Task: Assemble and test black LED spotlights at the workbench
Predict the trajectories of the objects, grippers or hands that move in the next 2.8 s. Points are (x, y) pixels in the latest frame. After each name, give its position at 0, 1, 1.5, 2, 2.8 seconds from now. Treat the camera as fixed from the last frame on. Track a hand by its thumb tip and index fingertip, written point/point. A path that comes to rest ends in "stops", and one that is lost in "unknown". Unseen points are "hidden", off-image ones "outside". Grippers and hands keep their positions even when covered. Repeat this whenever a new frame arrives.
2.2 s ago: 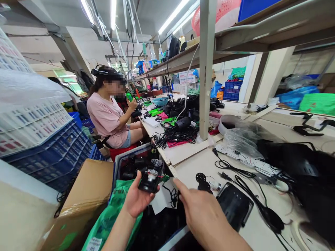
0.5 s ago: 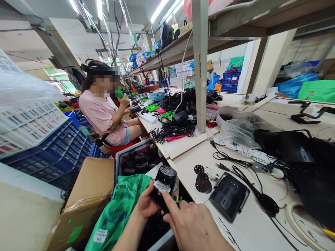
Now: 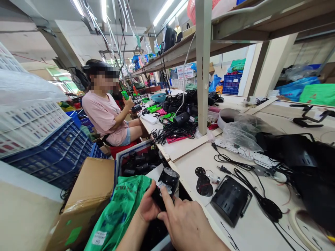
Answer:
black spotlight body with clear lens: (166, 186) (146, 164) (131, 144) (149, 177) (185, 211)
left hand: (157, 181)/(169, 187) (138, 164)/(147, 164) (124, 141)/(133, 139) (144, 171)/(153, 170) (182, 195)/(189, 206)

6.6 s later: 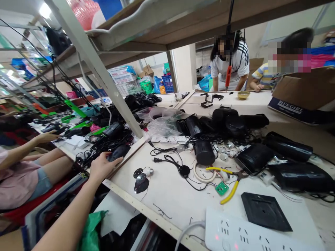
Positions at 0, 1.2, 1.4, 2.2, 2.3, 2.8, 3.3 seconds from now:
black spotlight body with power cord: (204, 153) (189, 158) (185, 163) (214, 202) (222, 211) (199, 193) (256, 191)
black vented spotlight cover: (204, 150) (188, 153) (184, 159) (213, 197) (222, 206) (199, 189) (256, 187)
black square plastic holder: (265, 211) (265, 211) (265, 211) (265, 211) (265, 211) (265, 209) (302, 215)
left hand: (119, 156)/(109, 155) (193, 159)/(183, 146) (185, 168)/(179, 152) (218, 226)/(202, 174) (227, 237)/(209, 180) (199, 207)/(187, 170) (259, 206)/(231, 179)

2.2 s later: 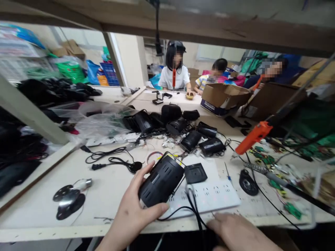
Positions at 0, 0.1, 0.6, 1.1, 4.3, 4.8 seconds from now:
black spotlight body with power cord: (162, 183) (166, 187) (143, 181) (187, 166) (196, 165) (196, 165)
black vented spotlight cover: (161, 180) (167, 183) (143, 177) (187, 163) (196, 161) (196, 161)
orange electric screwdriver: (253, 138) (253, 138) (253, 138) (253, 138) (252, 157) (252, 157)
black square plastic holder: (195, 174) (195, 174) (196, 174) (214, 170) (216, 160) (216, 160)
left hand: (164, 200)/(152, 165) (170, 204)/(158, 168) (147, 192)/(136, 165) (192, 173)/(177, 162) unknown

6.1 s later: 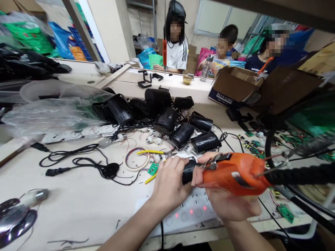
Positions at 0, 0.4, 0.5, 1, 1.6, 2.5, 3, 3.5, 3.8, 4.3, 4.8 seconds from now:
black spotlight body with power cord: (183, 172) (183, 171) (185, 171) (185, 172) (187, 171) (176, 178) (175, 178) (177, 176) (175, 177) (178, 175) (181, 171)
black vented spotlight cover: (186, 169) (187, 168) (188, 168) (188, 171) (189, 170) (175, 176) (174, 176) (175, 173) (172, 174) (177, 172) (181, 169)
orange electric screwdriver: (231, 174) (251, 171) (275, 161) (211, 141) (209, 136) (186, 144) (181, 141) (226, 187) (198, 184) (242, 170) hidden
left hand: (187, 176)/(189, 163) (191, 176)/(189, 163) (191, 178)/(188, 158) (192, 179)/(186, 162) (193, 180)/(187, 163) (173, 190)/(168, 165) (173, 189)/(170, 166) (174, 191)/(171, 170) (173, 188)/(171, 175) (178, 185)/(171, 170) (177, 188)/(167, 162)
right hand: (271, 202)/(207, 161) (304, 206)/(221, 154) (326, 195)/(237, 142) (232, 147)/(198, 136) (231, 140)/(193, 133) (205, 148)/(168, 135) (198, 144)/(167, 136) (271, 206)/(189, 165) (224, 198)/(179, 182) (268, 177)/(205, 152) unknown

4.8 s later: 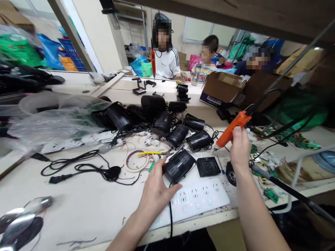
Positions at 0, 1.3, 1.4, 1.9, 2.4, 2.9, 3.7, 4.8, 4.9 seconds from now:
black vented spotlight cover: (178, 165) (180, 165) (180, 165) (179, 165) (179, 164) (177, 164) (202, 151) (208, 151) (208, 152)

